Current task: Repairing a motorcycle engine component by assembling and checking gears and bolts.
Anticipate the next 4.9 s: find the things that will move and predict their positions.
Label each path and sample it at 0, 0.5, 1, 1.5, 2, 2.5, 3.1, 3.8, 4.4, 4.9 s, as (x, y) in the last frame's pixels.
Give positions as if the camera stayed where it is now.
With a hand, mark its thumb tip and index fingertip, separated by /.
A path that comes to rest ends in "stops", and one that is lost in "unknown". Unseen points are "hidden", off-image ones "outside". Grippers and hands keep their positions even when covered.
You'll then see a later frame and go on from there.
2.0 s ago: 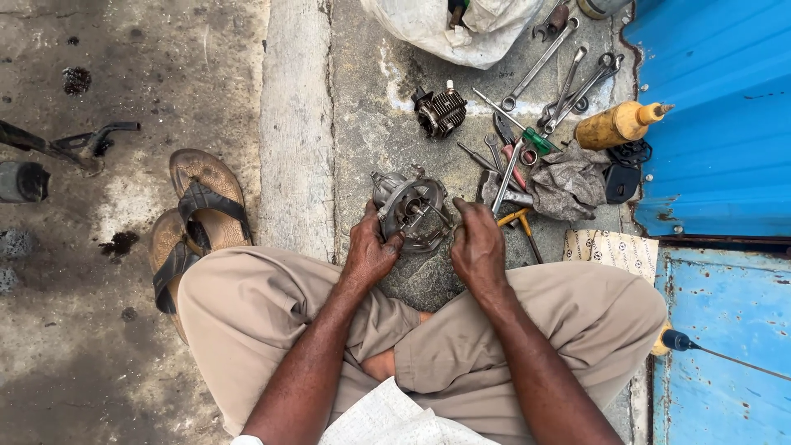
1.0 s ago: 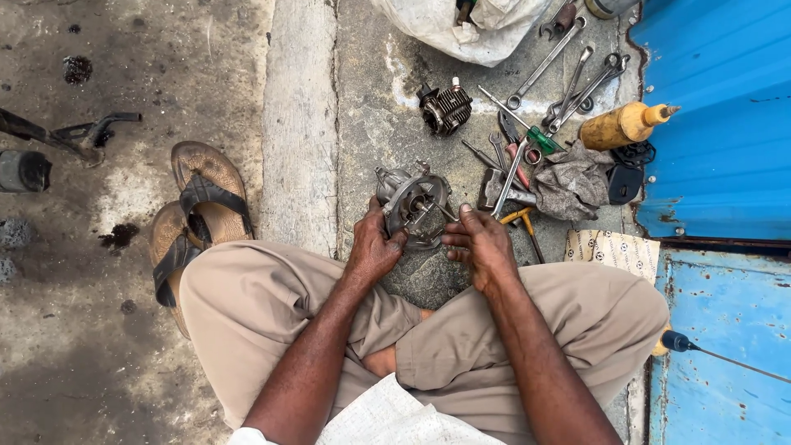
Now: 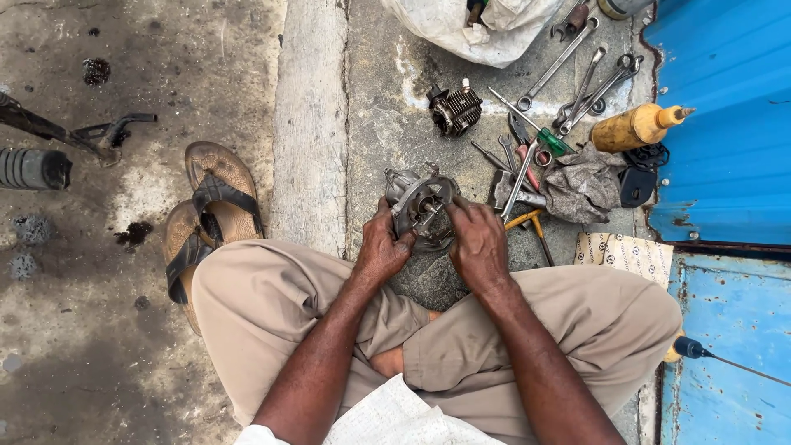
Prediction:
large finned aluminium crankcase half with crankshaft: (425, 211) (425, 207) (424, 212) (416, 197) (414, 200) (414, 200) (423, 206) (428, 217) stops
small triangular aluminium crankcase cover: (399, 185) (399, 181) (399, 186) (387, 172) (388, 181) (388, 181) (398, 185) (409, 193) stops
thin steel Allen key: hidden hidden hidden (444, 214) (439, 203) (437, 206) (441, 208) hidden hidden (449, 233)
left hand: (409, 235)/(396, 203) (410, 232)/(396, 199) (415, 229)/(407, 216) (405, 217)/(401, 197) (404, 220)/(400, 205) (404, 220)/(399, 207) (408, 226)/(404, 209) (401, 241)/(399, 239) (402, 242)/(398, 238) (395, 240)/(395, 237)
right hand: (458, 221)/(452, 203) (460, 222)/(457, 203) (468, 227)/(457, 209) (461, 223)/(458, 211) (451, 213)/(449, 205) (448, 217)/(445, 210) (452, 218)/(448, 212) (442, 232)/(443, 225) (444, 228)/(441, 225) (447, 240)/(456, 241)

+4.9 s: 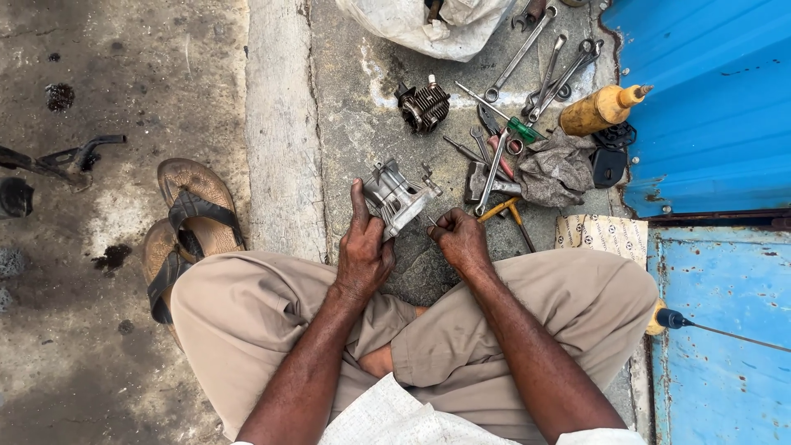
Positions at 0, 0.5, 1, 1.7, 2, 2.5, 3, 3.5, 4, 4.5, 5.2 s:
large finned aluminium crankcase half with crankshaft: (404, 206) (397, 202) (394, 199) (386, 191) (381, 189) (383, 193) (387, 194) (391, 194) (393, 196) (398, 201) (403, 201)
small triangular aluminium crankcase cover: (383, 185) (376, 178) (371, 177) (361, 171) (352, 171) (351, 173) (360, 173) (370, 174) (370, 173) (376, 177) (383, 177)
thin steel Allen key: (433, 222) hidden hidden (410, 195) (402, 204) (388, 219) (388, 216) (386, 218) (390, 216) (393, 223) (410, 241)
left hand: (378, 234)/(377, 231) (371, 229)/(371, 224) (372, 231)/(372, 223) (365, 221)/(367, 209) (369, 211)/(363, 203) (370, 219)/(362, 200) (374, 220)/(367, 201) (378, 219)/(373, 208) (381, 219)/(375, 204) (377, 224)/(377, 213) (377, 230)/(383, 215)
right hand: (431, 230)/(440, 229) (413, 201)/(417, 207) (410, 197)/(409, 196) (415, 200)/(415, 205) (444, 203)/(445, 203) (396, 228)/(393, 220) (394, 226)/(393, 226) (396, 228)/(392, 229) (402, 227)/(402, 226) (402, 231)/(395, 233) (397, 233)/(394, 230)

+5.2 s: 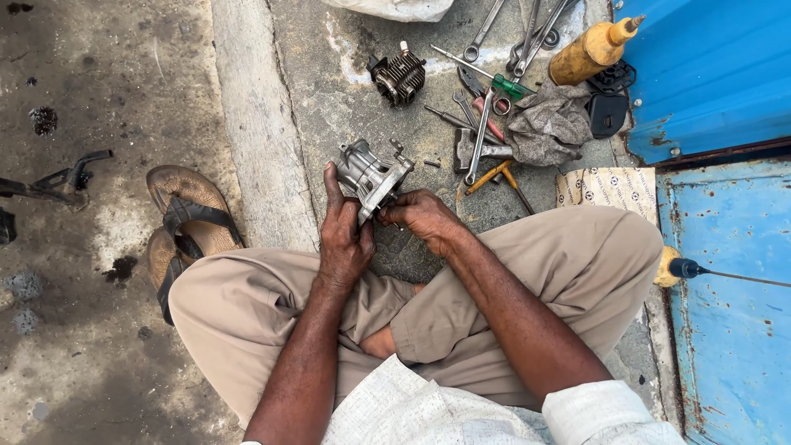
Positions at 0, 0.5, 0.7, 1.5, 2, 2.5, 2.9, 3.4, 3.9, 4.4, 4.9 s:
large finned aluminium crankcase half with crankshaft: (382, 185) (385, 187) (384, 187) (375, 186) (367, 187) (402, 204) (385, 201) (346, 183) (349, 190) stops
small triangular aluminium crankcase cover: (357, 163) (361, 164) (360, 164) (346, 166) (335, 168) (381, 176) (377, 183) (370, 182) (372, 191) (371, 188) (363, 181)
left hand: (360, 218)/(362, 202) (363, 215)/(362, 208) (362, 215)/(361, 211) (359, 214)/(354, 201) (358, 214)/(350, 195) (379, 227)/(374, 221) (386, 222)/(328, 160) (379, 205)/(347, 163) (384, 204)/(352, 165) (386, 199)/(351, 161) (379, 195)/(335, 155)
right hand: (383, 219)/(382, 215) (382, 222)/(381, 212) (381, 220)/(381, 215) (429, 198)/(431, 195) (440, 198)/(447, 188) (410, 201)/(408, 191) (415, 212)/(406, 192) (409, 179)/(413, 165) (385, 194)/(388, 176) (387, 194)/(386, 178) (390, 180)/(391, 165)

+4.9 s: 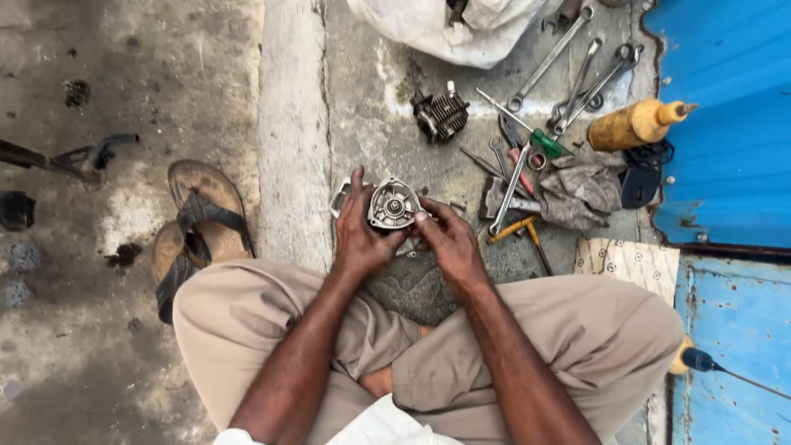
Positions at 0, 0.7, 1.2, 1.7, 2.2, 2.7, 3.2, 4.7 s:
large finned aluminium crankcase half with crankshaft: (377, 215) (400, 226) (420, 218) (422, 219) (417, 224) (423, 213) (393, 209) (396, 217)
small triangular aluminium crankcase cover: (393, 205) (361, 215) (382, 219) (385, 227) (379, 229) (381, 220) hidden hidden
left hand: (408, 221)/(369, 175) (356, 222)/(364, 207) (405, 247)/(372, 175) (401, 249)/(372, 189) (397, 237)/(389, 217) (346, 196)/(374, 209) (313, 191)/(326, 192) (368, 208)/(364, 208)
right hand: (421, 209)/(423, 193) (373, 285)/(431, 183) (411, 247)/(429, 172) (425, 245)/(418, 177) (435, 226)/(427, 193) (432, 246)/(426, 221) (402, 258)/(385, 206) (406, 261)/(380, 218)

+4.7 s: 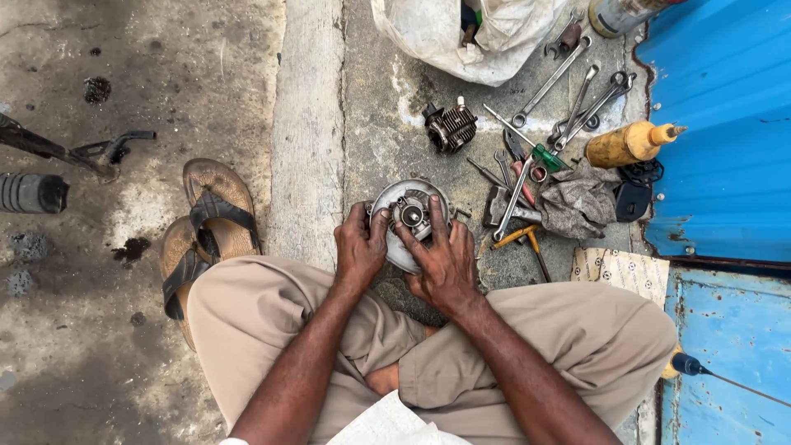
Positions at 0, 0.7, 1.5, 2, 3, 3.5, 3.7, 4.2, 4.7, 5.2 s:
large finned aluminium crankcase half with crankshaft: (410, 222) (415, 226) (401, 230) (394, 228) (391, 207) (437, 241) (453, 258) (516, 269) (649, 285) (606, 270)
small triangular aluminium crankcase cover: hidden hidden hidden hidden hidden (389, 249) (405, 262) (461, 282) outside (498, 422)
left hand: (384, 212)/(379, 212) (370, 212)/(373, 214) (375, 233)/(400, 190) (382, 249)/(395, 201) (376, 233)/(386, 183) (408, 262)/(390, 221) (426, 264)/(402, 244) (471, 276)/(437, 264) outside/(565, 359) (455, 364)/(543, 311)
right hand: (415, 266)/(396, 221) (413, 279)/(400, 226) (406, 274)/(392, 231) (401, 274)/(383, 232) (397, 251)/(386, 209) (442, 291)/(440, 272) (465, 296)/(450, 262) (518, 303)/(507, 267) (655, 338)/(638, 268) (626, 317)/(597, 261)

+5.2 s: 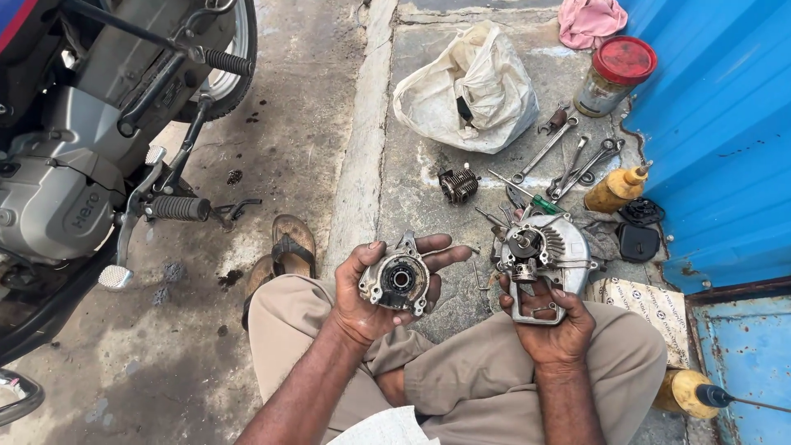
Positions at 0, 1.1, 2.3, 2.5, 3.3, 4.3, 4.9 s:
large finned aluminium crankcase half with crankshaft: (541, 260) (483, 237) (431, 311) (426, 309) (387, 316) (350, 265) (362, 285)
small triangular aluminium crankcase cover: (399, 279) (411, 227) (391, 225) (391, 225) (391, 225) (396, 204) (431, 158)
left hand: (373, 240)/(446, 240) (402, 212)/(408, 221) (379, 264)/(443, 251) (378, 263)/(429, 255) (357, 292)/(386, 263) (322, 242)/(354, 230) (331, 251)/(365, 242)
right hand: (559, 294)/(538, 257) (498, 261)/(481, 239) (474, 334)/(436, 323) (473, 327)/(441, 323) (406, 344)/(420, 316) (403, 224)/(414, 201) (478, 166)/(436, 149)

